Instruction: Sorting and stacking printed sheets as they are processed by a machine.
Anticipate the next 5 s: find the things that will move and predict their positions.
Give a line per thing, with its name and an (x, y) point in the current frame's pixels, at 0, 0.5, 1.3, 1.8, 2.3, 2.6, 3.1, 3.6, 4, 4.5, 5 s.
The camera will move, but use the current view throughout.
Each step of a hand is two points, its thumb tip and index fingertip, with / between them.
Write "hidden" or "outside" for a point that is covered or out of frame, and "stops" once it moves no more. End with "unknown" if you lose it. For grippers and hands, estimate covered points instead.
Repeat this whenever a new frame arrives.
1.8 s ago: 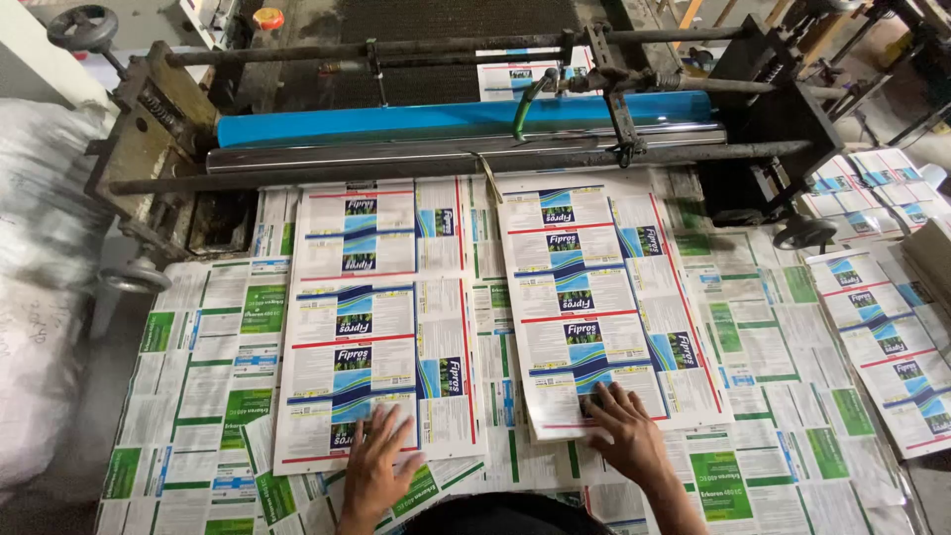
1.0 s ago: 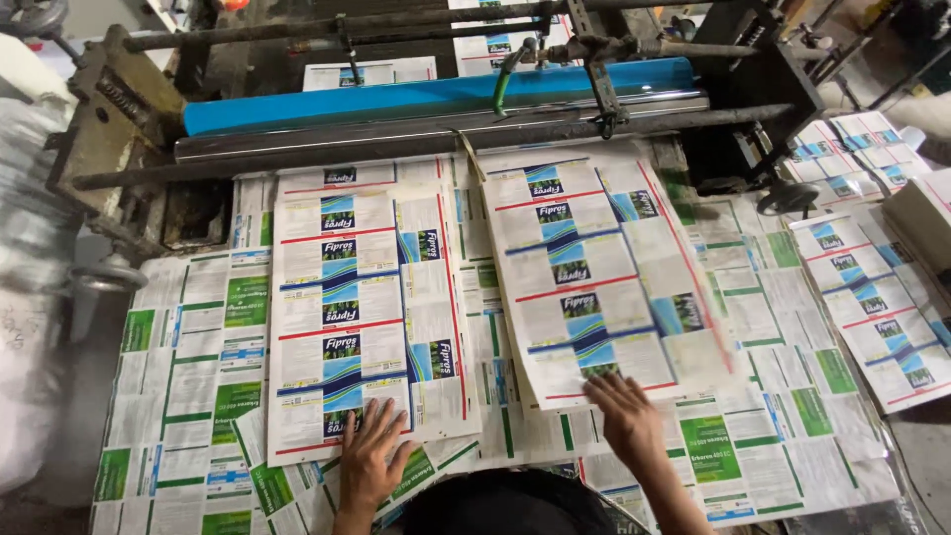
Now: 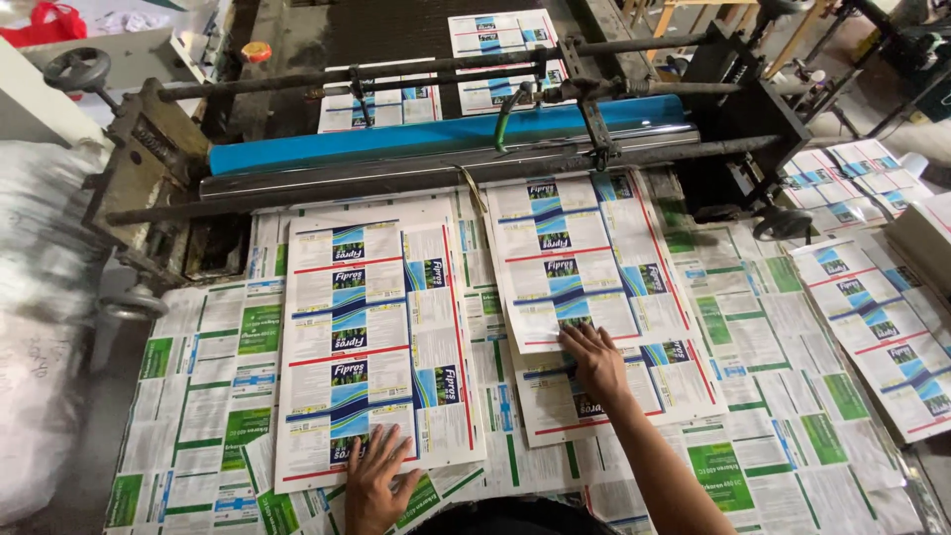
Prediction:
printed Fipros label sheet: (580, 256) (470, 72) stops
printed Fipros label sheet: (376, 349) (348, 343) (358, 297) (361, 262) (366, 97) stops
printed Fipros label sheet: (621, 389) (621, 389) (621, 389) (621, 389) (570, 294) (571, 298) (560, 274) (564, 261) (573, 261) (483, 89) (483, 89)
printed Fipros label sheet: hidden (356, 376) (356, 376) (356, 376) (356, 376) (356, 376) (356, 376) (356, 376) (356, 376) (357, 346) (357, 343)
left hand: (418, 466)/(407, 438) (380, 424)/(382, 421) (393, 391)/(403, 374) (391, 375)/(401, 354) (418, 477)/(403, 435) (416, 466)/(403, 436) (411, 458)/(400, 433) (411, 458)/(398, 433) (412, 465)/(399, 436) (377, 427)/(374, 429) (387, 440)/(410, 424)
right hand: (583, 350)/(561, 332) (583, 350)/(575, 321) (586, 413)/(588, 384) (572, 441)/(579, 392) (582, 431)/(572, 397) (594, 424)/(579, 404) (615, 412)/(590, 393) (597, 396)/(579, 374) (589, 365)/(572, 342) (590, 356)/(580, 328) (586, 353)/(583, 331)

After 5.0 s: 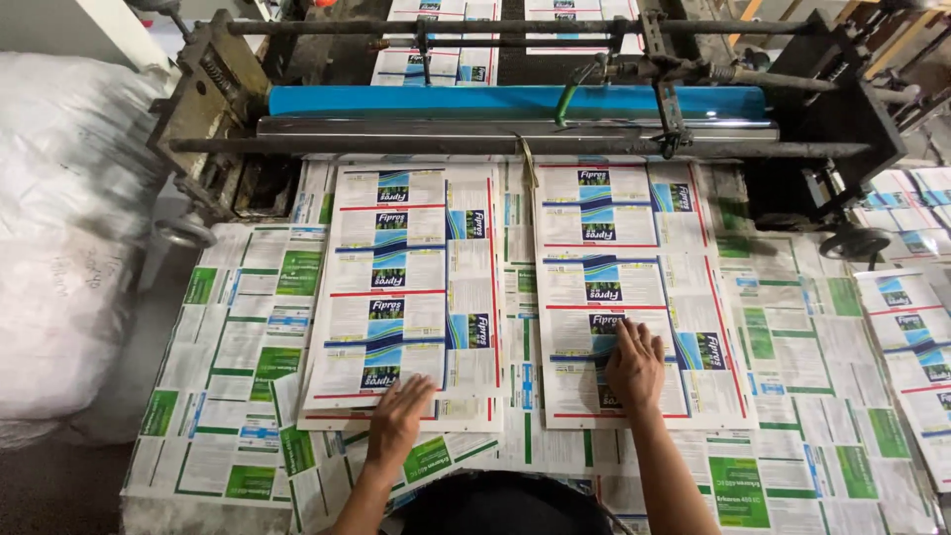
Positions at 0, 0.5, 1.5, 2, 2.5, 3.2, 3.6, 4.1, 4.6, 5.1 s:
printed Fipros label sheet: (404, 294) (409, 255) (455, 16) stops
printed Fipros label sheet: (639, 339) (639, 339) (639, 339) (646, 227) (618, 242) (621, 238) (628, 223) (582, 47) stops
printed Fipros label sheet: (453, 413) (453, 413) (453, 413) (453, 413) (453, 413) (453, 413) (453, 413) (413, 265) (397, 276) (402, 246)
left hand: (408, 396)/(433, 384) (415, 342)/(432, 331) (435, 425)/(420, 380) (426, 407)/(423, 382) (424, 419)/(420, 390) (421, 423)/(418, 396) (419, 424)/(417, 399) (383, 371)/(387, 366) (398, 391)/(414, 378) (402, 338)/(421, 321)
right hand: (620, 343)/(620, 321) (621, 342)/(622, 320) (604, 425)/(600, 370) (650, 385)/(628, 377) (618, 403)/(599, 383) (614, 352)/(597, 329) (612, 334)/(601, 305) (614, 332)/(610, 309) stops

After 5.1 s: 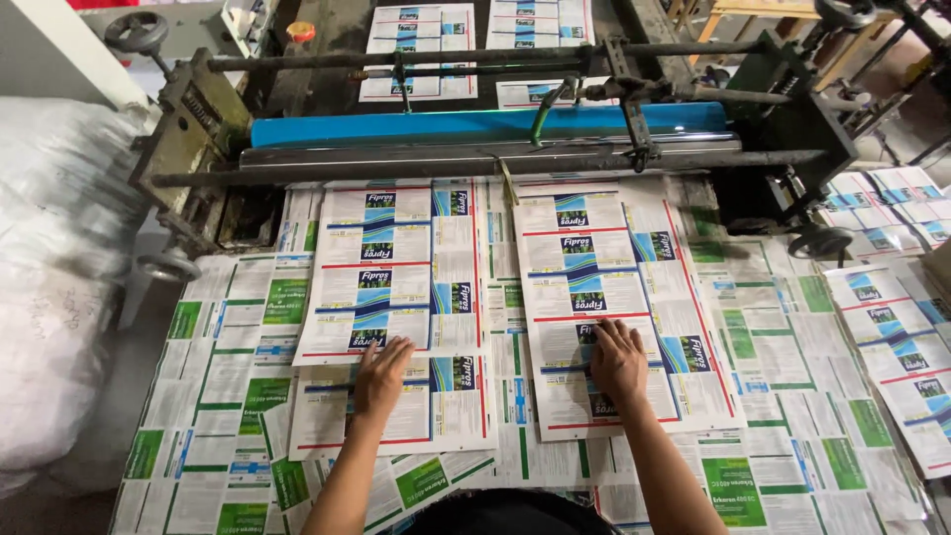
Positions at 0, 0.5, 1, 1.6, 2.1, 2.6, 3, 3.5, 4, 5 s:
printed Fipros label sheet: (391, 267) (439, 61) stops
printed Fipros label sheet: (621, 305) (621, 305) (621, 305) (618, 275) (616, 262) (614, 255) (608, 240) (556, 62) stops
printed Fipros label sheet: (394, 404) (394, 404) (394, 404) (394, 404) (394, 404) (394, 404) (394, 404) (394, 404) (394, 404) (393, 279)
left hand: (392, 360)/(410, 342) (414, 399)/(417, 378) (429, 446)/(414, 406) (415, 425)/(405, 428) (406, 439)/(407, 408) (409, 439)/(407, 406) (410, 444)/(407, 410) (408, 442)/(407, 411) (402, 443)/(405, 410) (392, 387)/(405, 371)
right hand: (599, 340)/(596, 325) (597, 397)/(594, 371) (595, 437)/(587, 386) (623, 391)/(618, 391) (622, 417)/(601, 401) (608, 375)/(591, 356) (607, 355)/(595, 327) (610, 352)/(600, 330) stops

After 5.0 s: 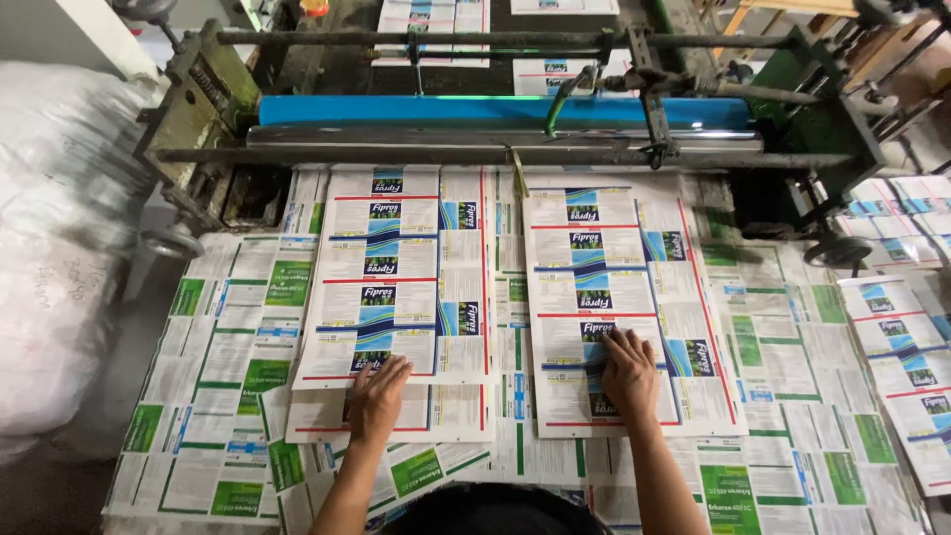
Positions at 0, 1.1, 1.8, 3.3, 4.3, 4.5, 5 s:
printed Fipros label sheet: (395, 275) (439, 14) stops
printed Fipros label sheet: (624, 305) (624, 305) (618, 288) (620, 242) (579, 39) stops
printed Fipros label sheet: (398, 413) (398, 413) (398, 413) (398, 413) (384, 307) (395, 291) (402, 253)
left hand: (394, 379)/(407, 364) (414, 438)/(409, 405) (416, 433)/(406, 401) (418, 439)/(407, 406) (403, 437)/(418, 424) (410, 412)/(425, 398) (419, 340)/(434, 330)
right hand: (614, 351)/(605, 334) (599, 447)/(596, 393) (615, 435)/(595, 410) (590, 349)/(585, 319) (599, 340)/(588, 313) stops

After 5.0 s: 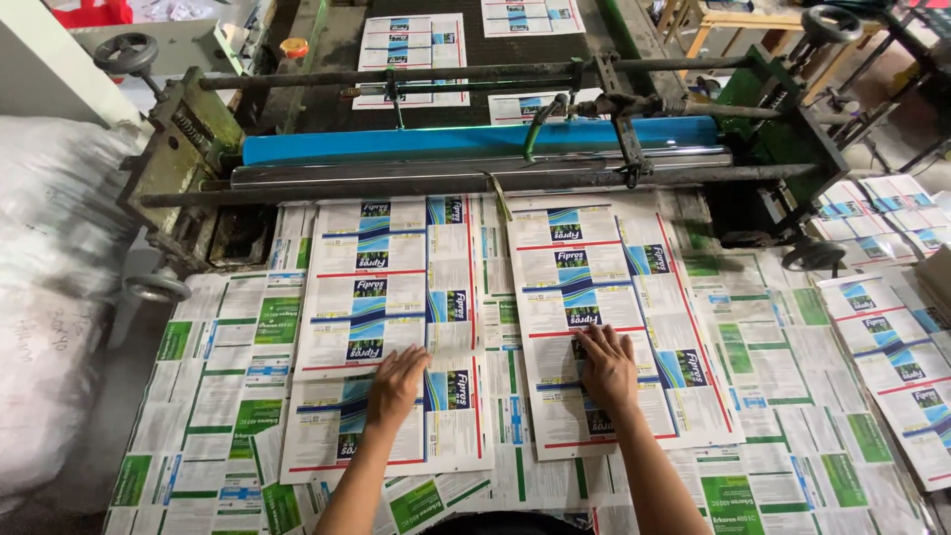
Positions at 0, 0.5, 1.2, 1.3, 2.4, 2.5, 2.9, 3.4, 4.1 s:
printed Fipros label sheet: (389, 282) (413, 97) stops
printed Fipros label sheet: (617, 324) (617, 324) (607, 297) (607, 283) (600, 262) (596, 252) (551, 81) stops
printed Fipros label sheet: (386, 419) (386, 419) (386, 419) (386, 419) (386, 419) (412, 334) (404, 313) (399, 317) (394, 282)
left hand: (412, 367)/(426, 355) (413, 403)/(416, 387) (416, 462)/(406, 424) (412, 459)/(407, 425) (410, 462)/(408, 445) (405, 452)/(403, 445) (393, 417)/(396, 410) (405, 437)/(420, 417) (407, 366)/(422, 353)
right hand: (590, 350)/(580, 330) (585, 395)/(578, 366) (625, 399)/(616, 400) (631, 394)/(620, 379) (598, 367)/(582, 335) (598, 368)/(585, 339) (597, 366)/(588, 338) stops

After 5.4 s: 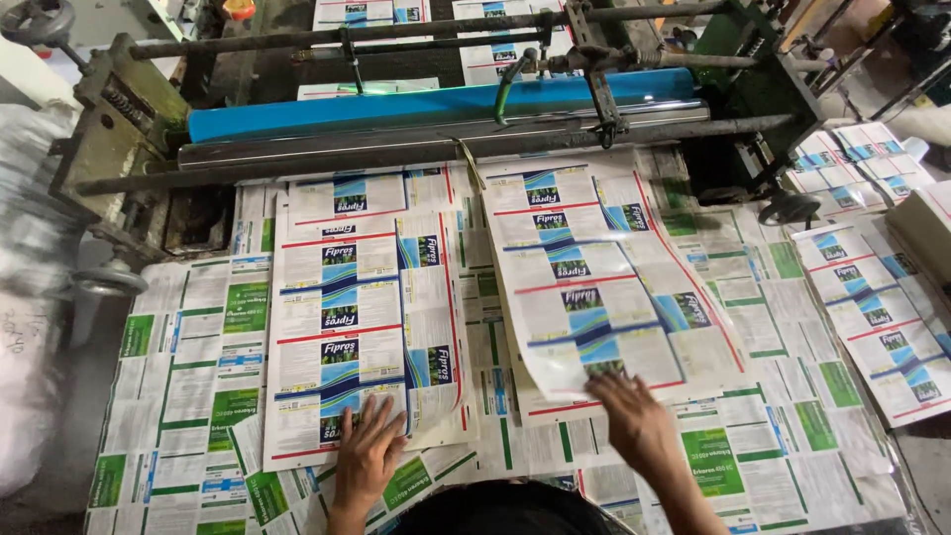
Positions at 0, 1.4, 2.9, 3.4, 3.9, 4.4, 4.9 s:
printed Fipros label sheet: (602, 275) (519, 56) stops
printed Fipros label sheet: (369, 334) (364, 324) (364, 261) (363, 210) stops
printed Fipros label sheet: hidden (633, 360) (633, 360) (633, 360) (595, 274) (583, 265) (573, 242)
left hand: (408, 439)/(402, 413) (389, 417)/(385, 421) (389, 353)/(401, 337) (408, 456)/(398, 413) (396, 437)/(394, 416) stops
right hand: (618, 397)/(592, 385) (574, 340)/(568, 317) (573, 346)/(571, 329) (578, 432)/(571, 376) (613, 367)/(606, 364) (575, 389)/(561, 375) (568, 337)/(548, 316)

